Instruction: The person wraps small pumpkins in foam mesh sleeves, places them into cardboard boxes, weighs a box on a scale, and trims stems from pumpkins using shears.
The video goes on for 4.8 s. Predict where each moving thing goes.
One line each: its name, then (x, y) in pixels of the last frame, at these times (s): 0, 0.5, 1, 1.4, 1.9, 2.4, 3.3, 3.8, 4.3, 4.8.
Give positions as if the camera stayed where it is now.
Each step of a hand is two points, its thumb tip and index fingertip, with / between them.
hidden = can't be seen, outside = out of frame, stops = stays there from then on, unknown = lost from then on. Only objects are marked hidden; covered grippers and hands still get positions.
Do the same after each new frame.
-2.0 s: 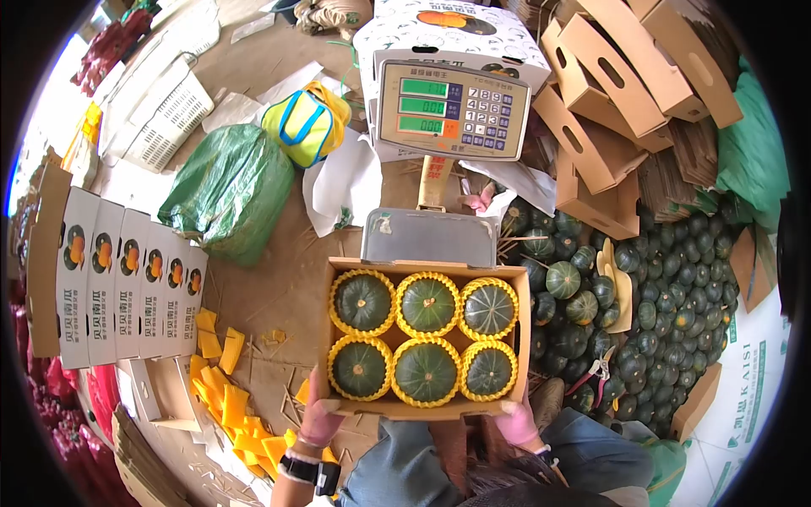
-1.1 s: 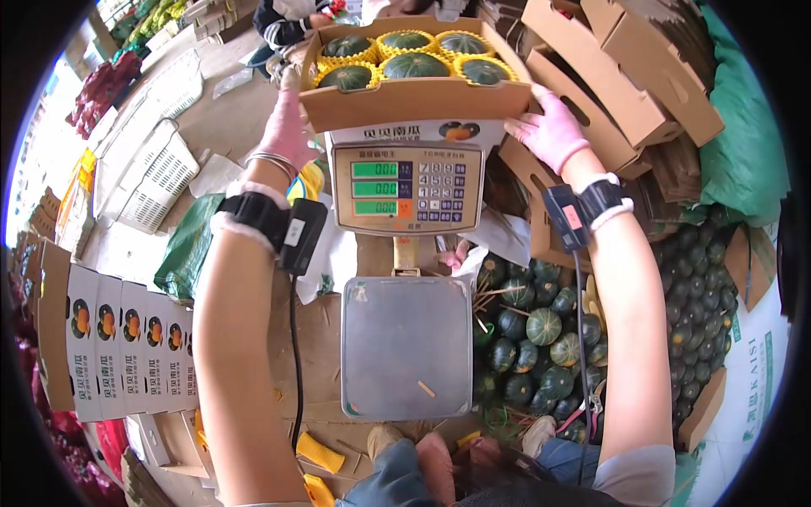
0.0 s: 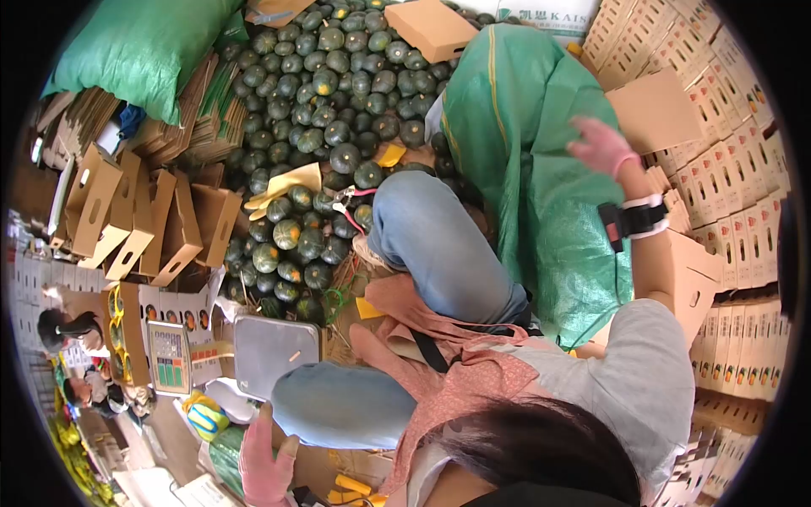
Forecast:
brown cardboard tray box: (431, 28) (431, 28) (431, 28) (431, 28) (431, 28) (431, 28) (427, 22) (422, 21) (323, 68) (191, 291)
left hand: (297, 441)/(267, 407) (310, 456)/(281, 428) (297, 325)/(289, 308) (308, 306)/(285, 277) (303, 361)/(311, 353) (340, 374)/(351, 372) (338, 250)/(296, 238) (350, 195)/(308, 193) (350, 264)/(288, 240) (224, 364)/(214, 356)
right hand: (570, 144)/(570, 121) (479, 216)/(470, 199) (651, 222)/(662, 216) (637, 241)/(647, 229) (627, 170)/(629, 162) (617, 200)/(619, 182) (446, 30)/(452, 47) (435, 29)/(441, 35) (412, 69)/(401, 46) (191, 156)/(104, 202)

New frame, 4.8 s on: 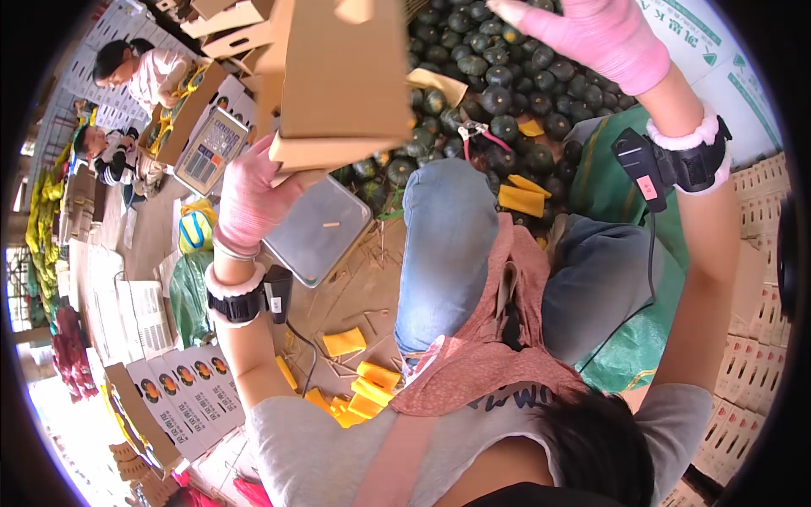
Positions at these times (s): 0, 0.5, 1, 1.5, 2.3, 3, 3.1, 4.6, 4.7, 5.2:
brown cardboard tray box: (336, 82) (297, 238) (291, 226) stops
red-handled pruning shears: (473, 132) (473, 132) (473, 132) (471, 136) (472, 138) (480, 127) (483, 124) (489, 82) (474, 79) (454, 97)
green pumpkin with pale stripes: hidden hidden (407, 66) (407, 66) (407, 66) (407, 66) (407, 66) (296, 196) stops
dark green pumpkin: hidden hidden hidden hidden hidden hidden hidden (490, 102) (475, 106) (316, 178)
left hand: (316, 168)/(313, 153) (331, 259)/(331, 245) (371, 162)/(351, 144) (384, 137)/(367, 111) (383, 135)/(366, 111) (403, 87)/(391, 73) (420, 64)/(403, 52) (289, 201)/(274, 203) (308, 162)/(293, 156) (303, 183)/(302, 178)
right hand: outside (503, 159)/(517, 137) (461, 153)/(494, 133) (469, 161)/(492, 135) (474, 162)/(492, 135) (482, 150)/(479, 153) (482, 150)/(482, 150) (497, 104)/(494, 84) (479, 107)/(475, 88) (455, 133)/(451, 121)

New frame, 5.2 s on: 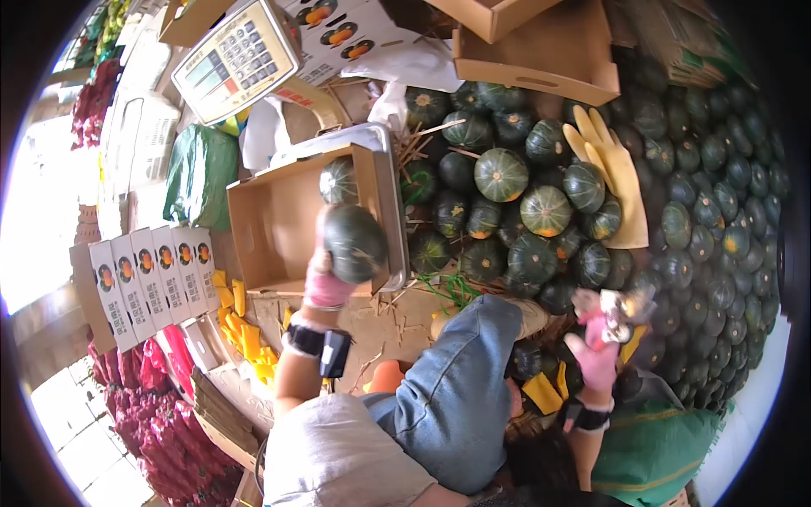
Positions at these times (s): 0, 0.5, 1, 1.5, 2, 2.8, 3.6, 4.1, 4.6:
red-handled pruning shears: (617, 314) (629, 353) (623, 356) (609, 366) (601, 357) (598, 368) (560, 397) (585, 452) outside
mottled green pumpkin: (468, 131) (468, 131) (470, 131) (457, 131) (308, 191) stops
dark green speckled pumpkin: (426, 105) (426, 105) (426, 105) (426, 105) (426, 105) (427, 109) (311, 227) (318, 253) (318, 253)
left hand: (322, 254)/(344, 204) (313, 229)/(314, 218) (470, 146)/(473, 109) (456, 153)/(437, 102) (307, 198)/(313, 220) (452, 121)/(423, 85) (314, 228)/(311, 198) (297, 245)/(272, 222) (325, 312)/(310, 285)
right hand: (566, 340)/(583, 314) (586, 373)/(596, 348) (581, 381)/(594, 358) (569, 392)/(583, 369) (565, 386)/(578, 360) (561, 393)/(579, 371) (539, 414)/(548, 391) (548, 423)/(560, 401) (583, 506)/(598, 492)

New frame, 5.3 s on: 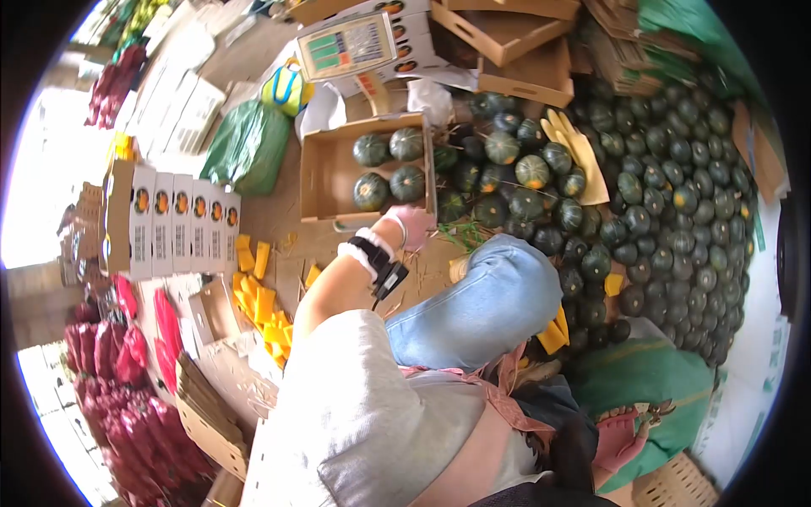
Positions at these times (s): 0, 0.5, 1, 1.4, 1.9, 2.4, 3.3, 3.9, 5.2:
red-handled pruning shears: (654, 413) (639, 443) (628, 451) (619, 457) (610, 454) (604, 466) (627, 251) (628, 249) (600, 213)
green pumpkin with pale stripes: (407, 143) (407, 143) (407, 143) (407, 143) (415, 140) (411, 130) (602, 202) stops
green pumpkin with orange patch: hidden hidden hidden (615, 146) (615, 146) (615, 146) (615, 146) (609, 140) (598, 174)
left hand: (422, 245)/(426, 229) (367, 208)/(367, 191) (395, 165)/(381, 128) (385, 159)/(369, 126) (419, 163)/(421, 130) (419, 145)/(417, 110) (605, 214)/(613, 204) (603, 150)/(617, 142) (582, 146)/(590, 155)
right hand: (647, 423)/(636, 403) (631, 453)/(621, 429) (600, 496)/(600, 468) (606, 464)/(603, 447) (600, 461)/(595, 447) (597, 466)/(588, 457) (608, 249)/(617, 254) (610, 247)/(619, 248) (592, 236)/(611, 231)

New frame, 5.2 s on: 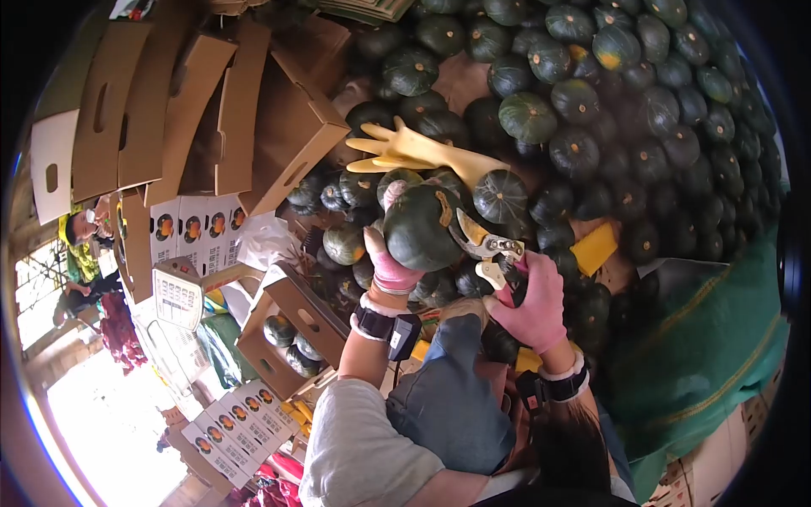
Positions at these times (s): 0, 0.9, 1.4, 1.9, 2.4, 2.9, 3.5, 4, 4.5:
red-handled pruning shears: (489, 246) (492, 263) (601, 293) (593, 318) (560, 322) (571, 275) (523, 240) (512, 220) (537, 326)
green pumpkin with orange patch: (424, 227) (424, 243) (259, 311) (282, 316) stops
dark green pumpkin: (442, 129) (442, 129) (437, 122) (431, 115) (426, 108) (448, 144) (457, 223) (443, 227) (296, 344)
left hand: (359, 233)/(409, 183) (437, 275)/(401, 214) (265, 296)/(236, 308) (273, 323)/(253, 318) (451, 117)/(430, 85) (442, 145)/(440, 119) (400, 207)/(452, 179) (395, 218)/(435, 183) (256, 383)/(273, 332)
right hand: (494, 295)/(523, 258) (506, 292)/(518, 284) (589, 321)/(595, 301) (575, 324)/(583, 304) (553, 345)/(566, 314) (552, 309)/(578, 273) (546, 276)/(564, 227) (548, 244)/(549, 218) (524, 353)/(534, 348)

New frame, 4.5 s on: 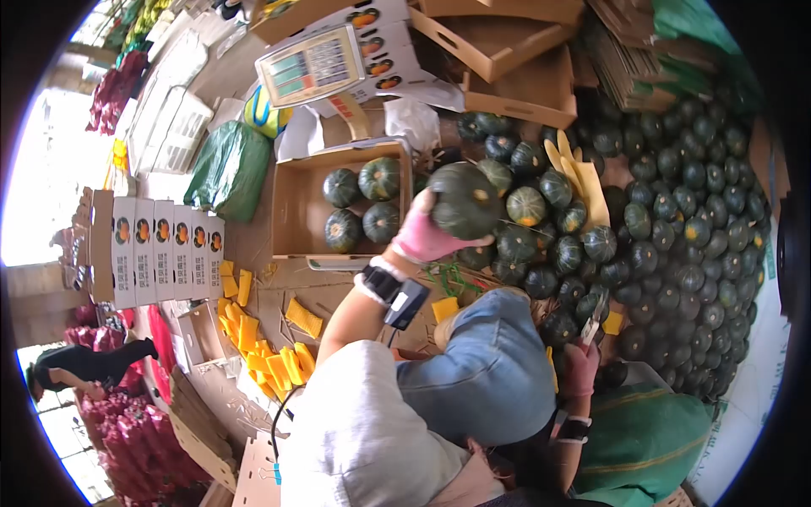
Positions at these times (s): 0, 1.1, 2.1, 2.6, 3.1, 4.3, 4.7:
red-handled pruning shears: (592, 327) hidden hidden (543, 411) outside hidden hidden
dark green pumpkin: (463, 200) (306, 183) (306, 183) (306, 183) hidden hidden hidden
left hand: (425, 190)/(473, 172) (289, 276)/(254, 256) (333, 233)/(335, 207) (382, 341)/(391, 327) (429, 291)/(445, 275) (694, 343)/(713, 340) (716, 339)/(712, 332)
right hand: (570, 343)/(576, 344) (536, 408)/(535, 420) (525, 417)/(527, 414) (520, 418)/(522, 416) outside (568, 500)/(559, 490) (568, 503)/(558, 494)

